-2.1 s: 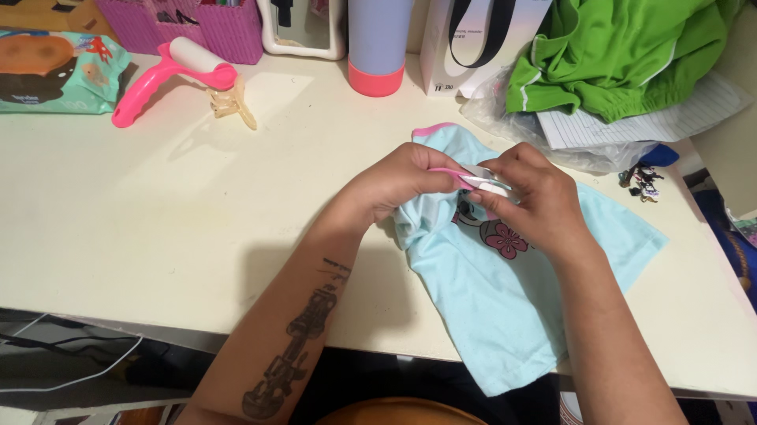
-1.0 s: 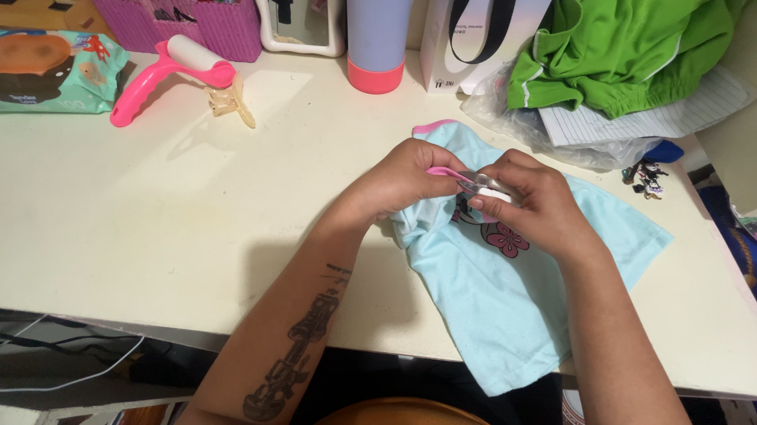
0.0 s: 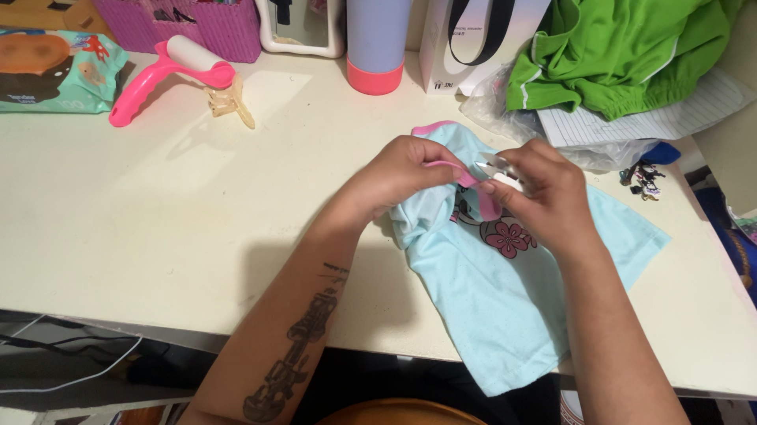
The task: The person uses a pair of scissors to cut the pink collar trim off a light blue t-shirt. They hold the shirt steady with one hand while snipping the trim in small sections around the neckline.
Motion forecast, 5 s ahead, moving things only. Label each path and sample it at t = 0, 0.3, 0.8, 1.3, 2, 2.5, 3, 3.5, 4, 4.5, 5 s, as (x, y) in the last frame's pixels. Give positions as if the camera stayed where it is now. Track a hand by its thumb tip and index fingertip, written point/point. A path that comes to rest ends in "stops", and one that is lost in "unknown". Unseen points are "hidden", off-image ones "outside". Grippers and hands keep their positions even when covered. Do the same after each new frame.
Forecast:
light blue t-shirt with pink trim: (509, 262) (509, 262) (509, 263) (510, 263) (510, 263) (509, 262) (515, 260) (520, 258) (528, 252) (516, 261) (532, 227)
small white thread-snip scissors: (502, 174) (488, 180) (485, 180) (484, 181) (483, 184) (482, 183) (536, 186) (599, 139) (547, 104) (507, 203) (588, 184)
left hand: (460, 175)/(465, 176) (449, 171)/(462, 175) (447, 171)/(463, 177) (448, 172)/(464, 180) (447, 175)/(462, 182) (451, 192)/(471, 186) (452, 159)/(456, 162) (439, 180)/(444, 178) (457, 209)/(445, 198) (444, 149)/(454, 161) (439, 141)/(456, 153)
right hand: (483, 190)/(489, 163) (477, 197)/(490, 167) (473, 195)/(485, 170) (473, 195)/(486, 172) (473, 200)/(484, 173) (472, 200)/(484, 177) (492, 200)/(505, 153) (563, 146)/(565, 146) (510, 122)/(517, 113) (499, 219)/(481, 192) (571, 190)/(575, 182)

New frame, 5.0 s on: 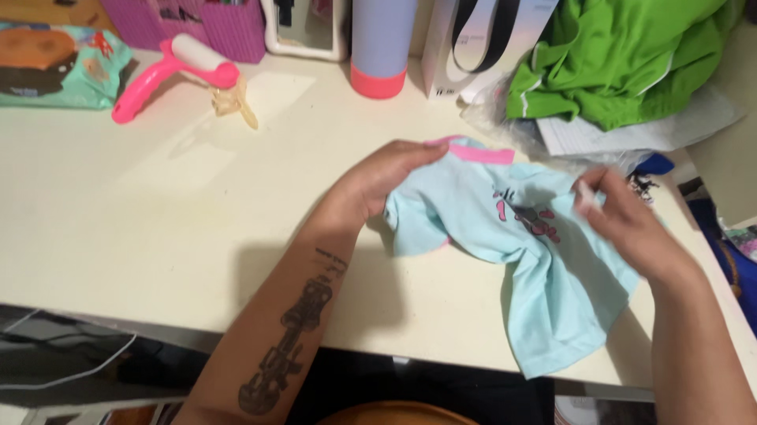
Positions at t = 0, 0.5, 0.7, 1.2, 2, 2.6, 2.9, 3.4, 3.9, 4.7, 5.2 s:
light blue t-shirt with pink trim: (532, 236) (529, 253) stops
small white thread-snip scissors: (588, 196) (488, 184) (483, 183) (481, 185) (487, 185) (486, 186) (485, 186) (486, 187) (492, 186) (485, 189) (492, 188)
left hand: (443, 149)/(459, 161) (445, 147)/(461, 157) (450, 149)/(462, 165) (455, 156)/(463, 174) (450, 151)/(461, 167) (450, 159)/(460, 170) (451, 160)/(459, 172) (454, 164)/(461, 176) (446, 178)/(453, 188) (445, 183)/(447, 192) (439, 162)/(448, 173)
right hand: (572, 201)/(575, 193) (484, 200)/(495, 171) (477, 200)/(489, 170) (480, 203)/(488, 173) (486, 201)/(492, 176) (481, 203)/(487, 172) (480, 205)/(488, 176) (482, 204)/(491, 177) (484, 205)/(492, 175) (483, 205)/(491, 181) (487, 206)/(496, 174)

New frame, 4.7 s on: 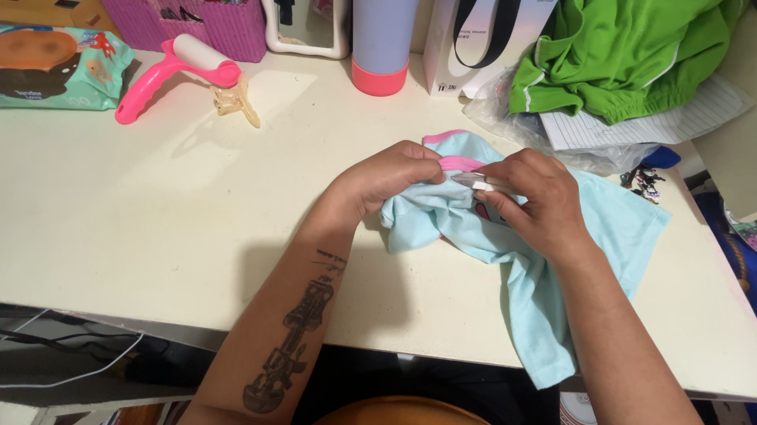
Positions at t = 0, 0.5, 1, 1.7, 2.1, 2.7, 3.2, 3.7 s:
light blue t-shirt with pink trim: (524, 248) (526, 247) (526, 247) (525, 247) (525, 248) (472, 207) (475, 211) (488, 191)
small white thread-snip scissors: (483, 182) (489, 181) (485, 182) (484, 185) (482, 184) (492, 217) (468, 234) (543, 150)
left hand: (442, 177)/(445, 186) (435, 156)/(445, 167) (442, 168)/(445, 178) (439, 171)/(442, 182) (440, 168)/(444, 180) (392, 90)/(430, 98) (413, 103)/(447, 111) (434, 125)/(456, 137)
right hand: (481, 198)/(488, 174) (485, 199)/(493, 167) (479, 201)/(485, 171) (478, 204)/(483, 176) (480, 200)/(489, 174) (493, 235)/(482, 212) (455, 253)/(455, 233) (537, 165)/(551, 136)

